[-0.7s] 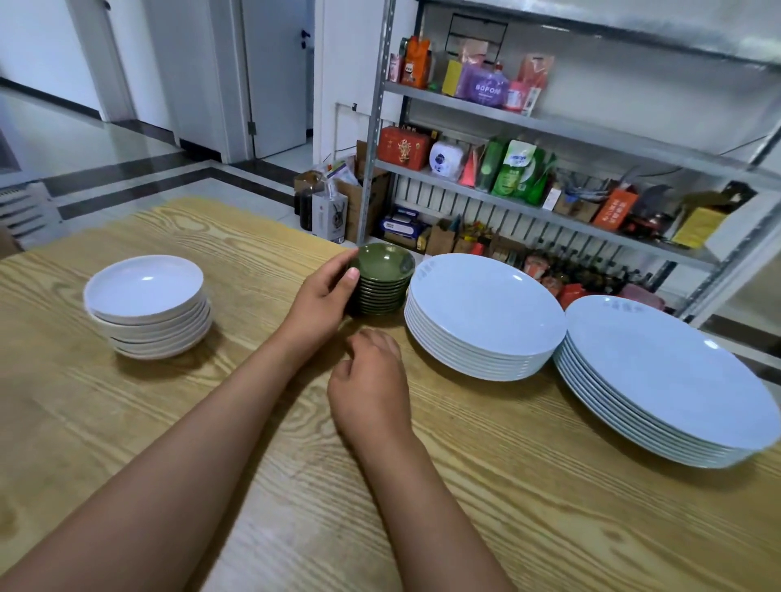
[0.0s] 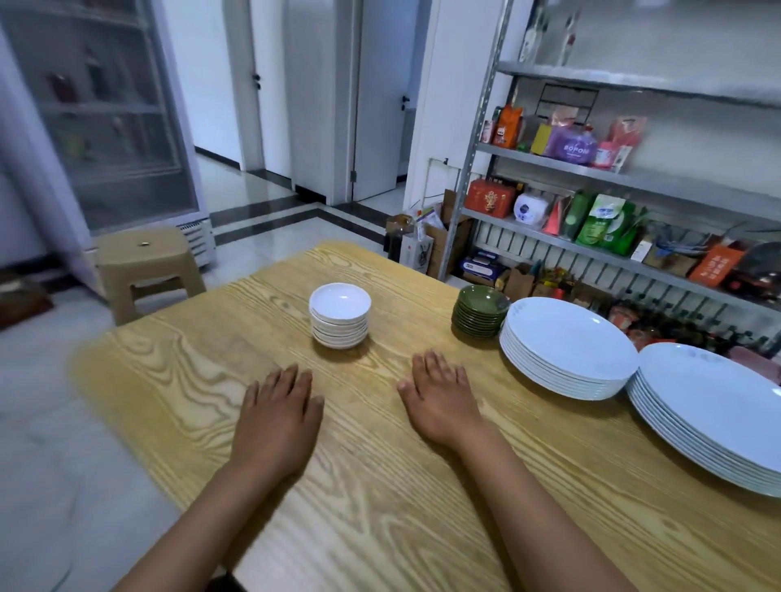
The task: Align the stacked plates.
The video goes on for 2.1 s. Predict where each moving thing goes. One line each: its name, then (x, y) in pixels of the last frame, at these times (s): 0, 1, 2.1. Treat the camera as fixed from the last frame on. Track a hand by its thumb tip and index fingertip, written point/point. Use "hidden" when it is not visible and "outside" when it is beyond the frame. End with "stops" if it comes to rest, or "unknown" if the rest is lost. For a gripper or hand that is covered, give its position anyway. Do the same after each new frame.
stack of small white bowls: (339, 315) (346, 314) (428, 290)
left hand: (319, 396)/(309, 369) (330, 304)/(312, 286) (410, 273)/(413, 270)
right hand: (403, 378)/(416, 352) (356, 353)/(377, 295) (398, 392)/(396, 360)

